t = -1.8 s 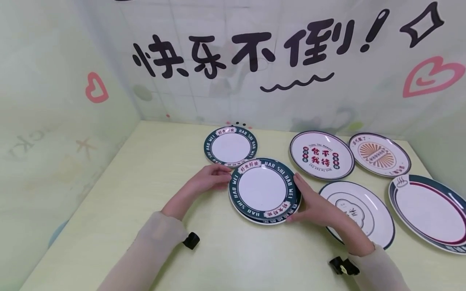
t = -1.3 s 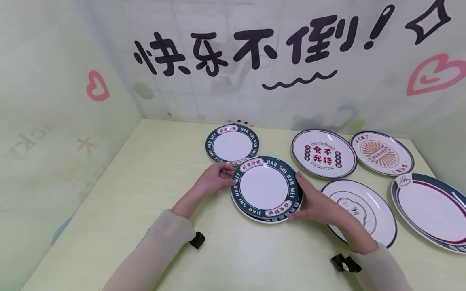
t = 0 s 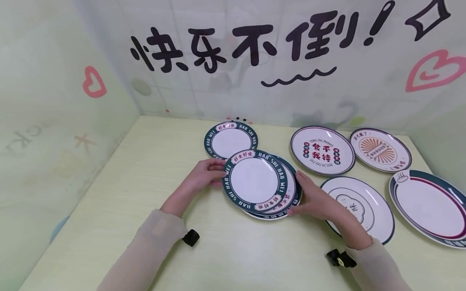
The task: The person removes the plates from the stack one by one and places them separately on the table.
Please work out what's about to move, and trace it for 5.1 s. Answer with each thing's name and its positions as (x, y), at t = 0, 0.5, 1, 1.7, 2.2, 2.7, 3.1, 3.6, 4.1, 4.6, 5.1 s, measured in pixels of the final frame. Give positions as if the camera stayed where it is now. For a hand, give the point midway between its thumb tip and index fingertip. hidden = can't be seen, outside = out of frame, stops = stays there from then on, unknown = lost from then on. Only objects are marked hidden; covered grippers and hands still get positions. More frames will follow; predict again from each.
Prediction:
white plate with green lettered rim: (255, 180) (252, 175) (242, 168) (228, 159) (214, 149) (202, 142) (190, 136) (181, 133) stops
left hand: (220, 168) (216, 166) (206, 161) (193, 155) (181, 151) (170, 149) (161, 145) (155, 144) stops

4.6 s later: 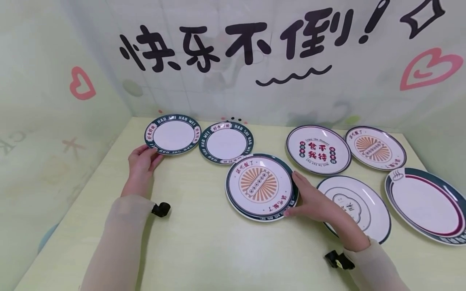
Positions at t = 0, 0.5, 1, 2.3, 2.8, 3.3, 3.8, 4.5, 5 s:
white plate with orange sunburst: (258, 185) (258, 185) (258, 185) (258, 185) (258, 185) (258, 185) (259, 186) (244, 185) (222, 182)
left hand: (147, 146) (149, 147) (151, 151) (185, 161) (210, 169) (225, 176) (225, 175) (210, 171) (187, 170)

